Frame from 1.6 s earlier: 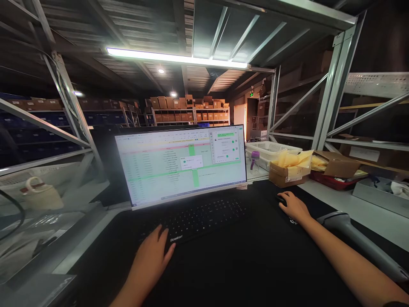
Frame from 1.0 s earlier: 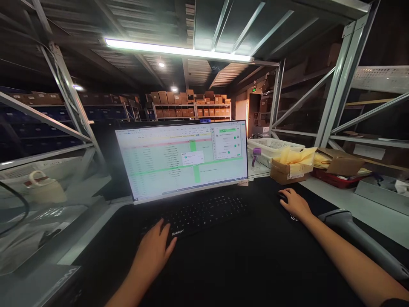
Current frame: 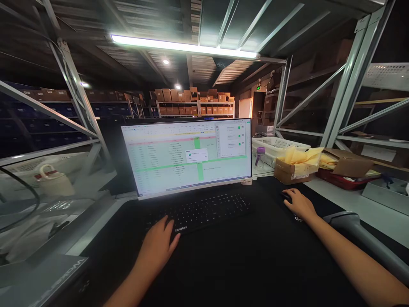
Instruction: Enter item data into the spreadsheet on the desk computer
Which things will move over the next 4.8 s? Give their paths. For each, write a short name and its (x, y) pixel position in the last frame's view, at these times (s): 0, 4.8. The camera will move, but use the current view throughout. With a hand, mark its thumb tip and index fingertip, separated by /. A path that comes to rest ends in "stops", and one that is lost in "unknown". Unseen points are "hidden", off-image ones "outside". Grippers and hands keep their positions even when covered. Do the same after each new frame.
left hand: (177, 232)/(172, 221) (176, 240)/(174, 224)

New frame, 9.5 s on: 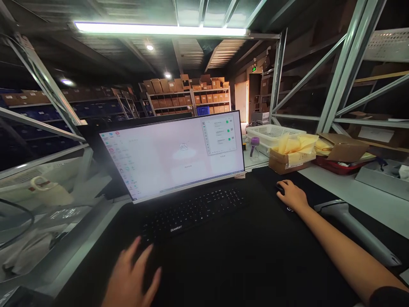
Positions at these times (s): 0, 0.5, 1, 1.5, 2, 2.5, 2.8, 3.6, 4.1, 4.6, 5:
left hand: (159, 258)/(157, 239) (170, 235)/(164, 224) (170, 236)/(165, 224) stops

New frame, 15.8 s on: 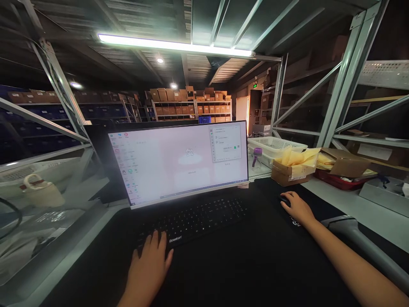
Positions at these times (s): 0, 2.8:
right hand: (283, 201)/(281, 196) outside

